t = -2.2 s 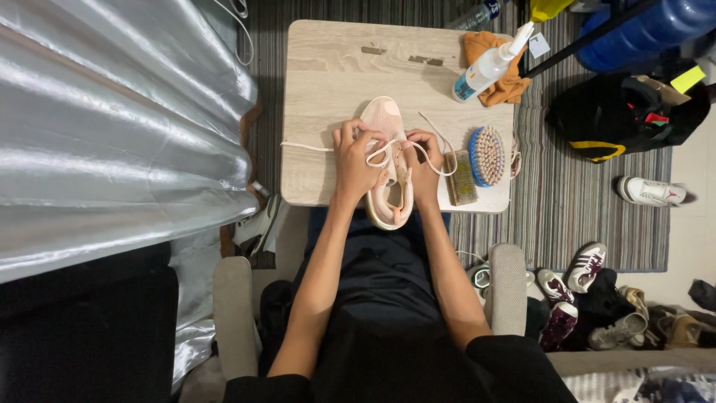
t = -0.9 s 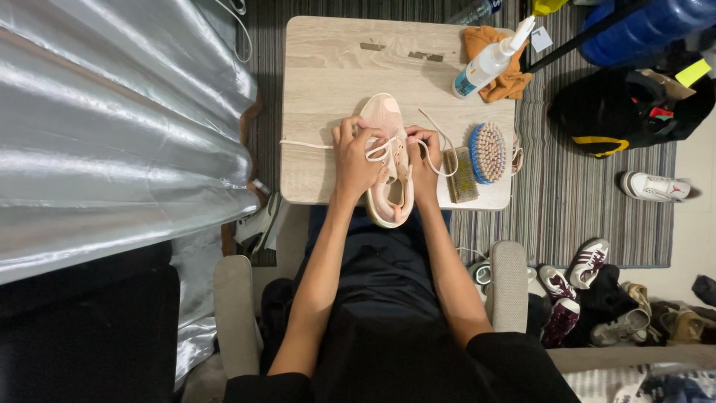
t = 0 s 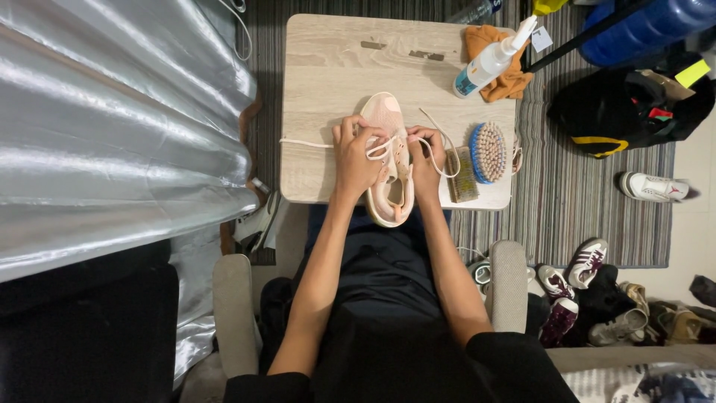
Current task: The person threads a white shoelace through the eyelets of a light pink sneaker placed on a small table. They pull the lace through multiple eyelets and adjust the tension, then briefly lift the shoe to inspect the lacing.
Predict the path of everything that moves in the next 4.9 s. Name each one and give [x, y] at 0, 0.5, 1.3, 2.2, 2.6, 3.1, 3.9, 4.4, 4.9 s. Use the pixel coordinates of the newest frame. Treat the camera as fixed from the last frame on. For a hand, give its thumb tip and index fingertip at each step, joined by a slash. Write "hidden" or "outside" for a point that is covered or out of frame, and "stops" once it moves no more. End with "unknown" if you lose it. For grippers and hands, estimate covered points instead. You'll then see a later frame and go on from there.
light pink sneaker: [388, 160] [383, 160] [364, 147] [373, 151] stops
white shoelace: [388, 142] [381, 143] [369, 130] [379, 135] stops
left hand: [387, 141]/[382, 138] [382, 143]/[375, 138] [371, 129]/[368, 123] [383, 134]/[379, 132] [387, 134]/[375, 131] [380, 139]/[376, 132] stops
right hand: [412, 136]/[415, 137] [406, 130]/[403, 133] [401, 168]/[403, 183] [397, 146]/[398, 157] [391, 137]/[399, 155] [391, 138]/[394, 143] [393, 142]/[394, 146] stops

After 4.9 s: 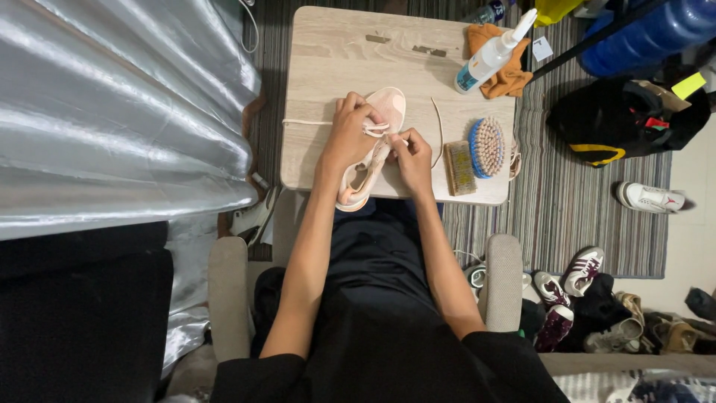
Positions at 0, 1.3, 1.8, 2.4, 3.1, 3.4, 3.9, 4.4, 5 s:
white shoelace: [379, 130] [378, 127] [380, 129] [390, 139] [386, 137] stops
left hand: [384, 135]/[378, 125] [375, 129]/[376, 122] [374, 128]/[381, 121] [385, 131]/[378, 132] [385, 126]/[377, 127] [381, 119]/[371, 136] [382, 118]/[370, 137] [381, 116]/[369, 139] [386, 120]/[370, 140]

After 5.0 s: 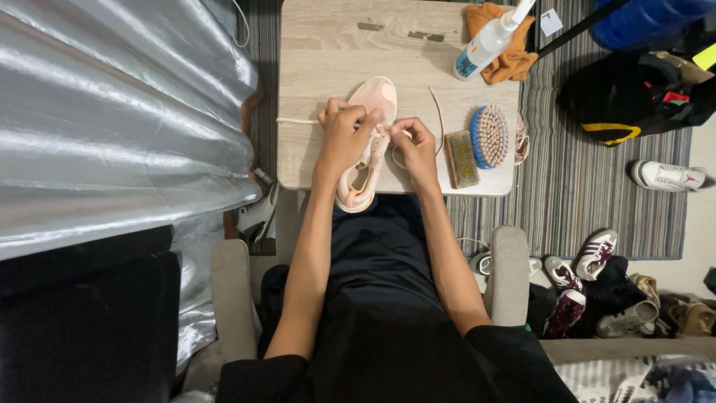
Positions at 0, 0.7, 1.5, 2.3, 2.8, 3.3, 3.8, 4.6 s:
left hand: [382, 112]/[366, 134] [378, 109]/[367, 132] [385, 116]/[369, 135] [380, 120]/[375, 120] stops

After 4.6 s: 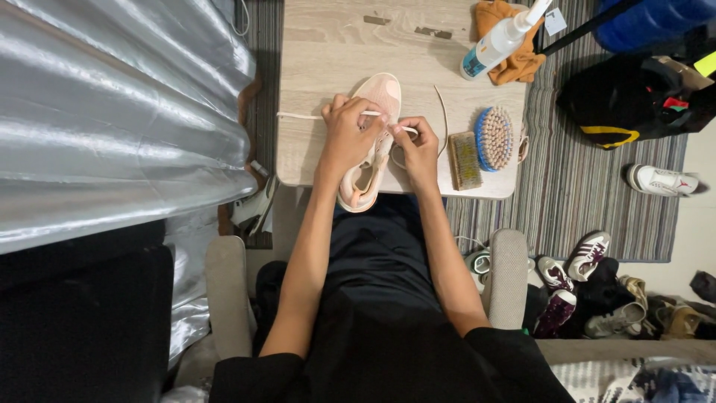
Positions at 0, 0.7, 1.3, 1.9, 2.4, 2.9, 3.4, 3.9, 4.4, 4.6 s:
left hand: [387, 120]/[382, 116] [384, 122]/[379, 120] [384, 125]/[379, 120] [382, 132]/[380, 125] [380, 132]/[378, 126] [382, 132]/[380, 125] [380, 133]/[382, 122] [378, 131]/[381, 124] stops

